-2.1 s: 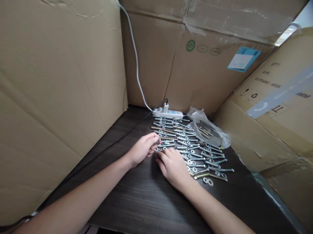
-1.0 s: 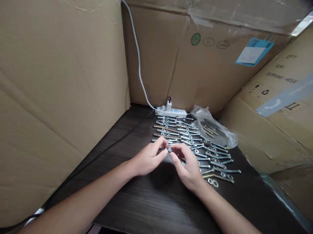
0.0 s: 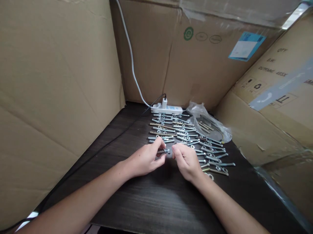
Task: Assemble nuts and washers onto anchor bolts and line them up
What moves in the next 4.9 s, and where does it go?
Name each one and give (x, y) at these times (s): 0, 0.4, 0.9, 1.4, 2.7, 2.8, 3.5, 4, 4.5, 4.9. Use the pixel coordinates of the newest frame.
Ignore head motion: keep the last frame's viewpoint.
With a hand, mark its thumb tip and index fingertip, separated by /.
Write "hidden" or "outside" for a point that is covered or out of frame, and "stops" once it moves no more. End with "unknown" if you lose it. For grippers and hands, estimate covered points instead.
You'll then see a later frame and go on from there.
left hand: (165, 156)/(165, 152) (165, 155)/(164, 151) (165, 157)/(165, 152) (165, 157)/(165, 153) (164, 160)/(164, 155) (164, 161)/(164, 156) (163, 160)/(164, 157) stops
right hand: (173, 148)/(174, 160) (171, 152)/(168, 154) (170, 152)/(168, 154) (168, 158)/(164, 151) (167, 155)/(168, 158) (166, 159)/(166, 157) (166, 154)/(169, 162) (165, 156)/(168, 163) (165, 158)/(164, 159) (166, 157)/(164, 158)

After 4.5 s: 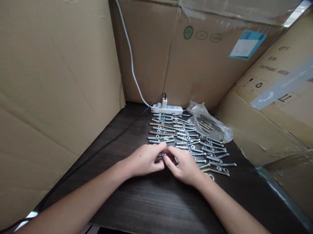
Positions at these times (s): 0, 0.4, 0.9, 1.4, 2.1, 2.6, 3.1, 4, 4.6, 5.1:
silver anchor bolt with washers: (167, 156) (166, 156) (166, 156) (165, 155) (167, 155) (167, 155) (166, 154) (176, 139) (213, 120) (213, 124)
silver hex nut: (163, 155) (162, 155) (163, 155) (163, 155) (163, 154) (163, 154) (165, 154) (176, 138) hidden hidden
left hand: (162, 161)/(163, 159) (162, 160)/(164, 158) (162, 160)/(163, 160) (162, 161)/(162, 161) (163, 159)/(164, 157) (163, 160)/(164, 158) (164, 161)/(165, 159) (171, 145)/(169, 151) (149, 128)/(148, 129) (149, 139)/(152, 139)
right hand: (165, 158)/(163, 159) (165, 157)/(163, 158) (165, 157)/(163, 158) (165, 156)/(166, 162) (166, 157)/(164, 156) (165, 157)/(165, 160) (165, 156)/(167, 163) (183, 139)/(178, 144) (216, 123)/(214, 122) (214, 126)/(211, 123)

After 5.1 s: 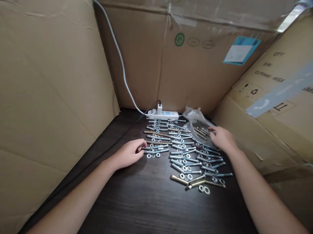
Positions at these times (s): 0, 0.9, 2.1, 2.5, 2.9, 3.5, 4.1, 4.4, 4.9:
silver anchor bolt: (156, 151) (157, 149) (163, 151) (164, 152) (164, 153) (164, 153) (165, 158) (167, 161) (170, 159)
flat silver washer: (149, 156) (149, 156) (149, 158) (152, 152) (152, 150) (153, 149) (160, 155) (162, 158) (167, 157)
left hand: (143, 151)/(146, 150) (149, 152)/(150, 151) (149, 161)/(149, 160) (152, 154)/(152, 157) (152, 149)/(154, 152) (152, 151)/(155, 151) (158, 159)/(160, 160) (160, 161)/(163, 159) (152, 159)/(153, 159)
right hand: (211, 133)/(208, 129) (167, 153)/(166, 151) (170, 155)/(169, 152) (169, 156)/(168, 154) (168, 156)/(166, 154) (166, 157)/(164, 155) (165, 162)/(164, 158) (162, 164)/(160, 159) (165, 161)/(165, 158)

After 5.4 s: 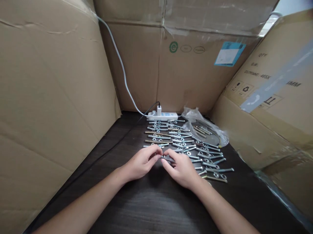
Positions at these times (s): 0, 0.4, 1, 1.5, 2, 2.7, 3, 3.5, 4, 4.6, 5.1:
thin split lock washer: (162, 157) (161, 157) (163, 157) (168, 153) (168, 154) (165, 155) hidden hidden hidden hidden hidden
left hand: (161, 155)/(162, 157) (160, 155)/(161, 157) (162, 160)/(164, 158) (159, 158)/(160, 153) (160, 157)/(162, 153) (163, 159)/(164, 154) (164, 157)/(161, 163) (163, 156)/(158, 165) (161, 159)/(165, 158) (162, 158)/(164, 152) (162, 156)/(162, 160)
right hand: (163, 161)/(162, 158) (163, 162)/(162, 160) (163, 159)/(162, 159) (167, 154)/(167, 155) (167, 155)/(166, 156) (166, 157)/(165, 158) (166, 157)/(165, 163) (164, 159)/(164, 162) (166, 157)/(166, 160) stops

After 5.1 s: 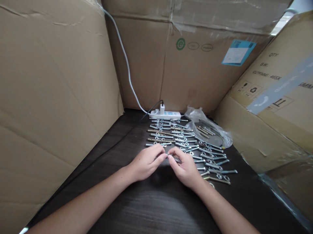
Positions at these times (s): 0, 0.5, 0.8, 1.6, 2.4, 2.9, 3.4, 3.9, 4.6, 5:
silver anchor bolt: (176, 159) (176, 159) (177, 160) (176, 159) (176, 158) (176, 159) (175, 160) (176, 160) (173, 162) (205, 136)
silver hex nut: (167, 155) (167, 155) (168, 156) (167, 156) (168, 156) (168, 157) (169, 159) (169, 159) (168, 162) (199, 134)
left hand: (166, 155)/(165, 159) (167, 157)/(167, 159) (167, 157)/(166, 158) (166, 160)/(168, 156) (165, 160)/(168, 158) (167, 161)/(167, 159) (165, 164)/(170, 160) (169, 165)/(169, 160) (169, 167)/(171, 165) (151, 144)/(151, 142)
right hand: (168, 157)/(168, 159) (169, 156)/(168, 159) (170, 157)/(169, 159) (170, 157)/(168, 158) (170, 157)/(168, 159) (171, 157)/(169, 160) (171, 153)/(173, 165) (172, 153)/(177, 165) (170, 155)/(176, 167) (204, 140)/(202, 137)

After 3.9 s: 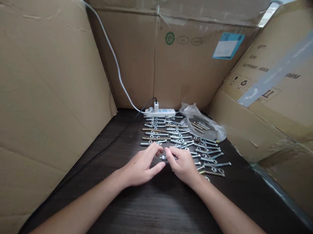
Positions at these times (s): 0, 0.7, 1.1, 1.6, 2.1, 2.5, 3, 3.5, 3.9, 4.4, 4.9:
silver anchor bolt: (170, 158) (168, 160) (199, 132) (208, 131) hidden hidden hidden hidden hidden hidden hidden
silver hex nut: (163, 157) (163, 160) (193, 130) hidden hidden hidden hidden hidden hidden hidden hidden
silver anchor bolt: (153, 144) (153, 144) (153, 144) (153, 144) (148, 145) (150, 144) (160, 145) (159, 152) (168, 150) (169, 155) (168, 156)
left hand: (163, 164)/(164, 158) (164, 165)/(166, 163) (145, 143)/(146, 141) (144, 147)/(145, 145) (143, 148)/(144, 146) (147, 145)/(148, 143) (152, 148)/(153, 147) (158, 155)/(159, 153) (154, 153)/(156, 147) (151, 152)/(159, 145) (149, 150)/(150, 150)
right hand: (166, 151)/(172, 163) (164, 153)/(170, 165) (198, 135)/(196, 133) (209, 132)/(207, 130) (164, 145)/(162, 144) (166, 144)/(165, 143) (174, 146)/(171, 144) (164, 155)/(157, 148) (172, 149)/(170, 150) (172, 151)/(169, 154) (171, 151)/(169, 154)

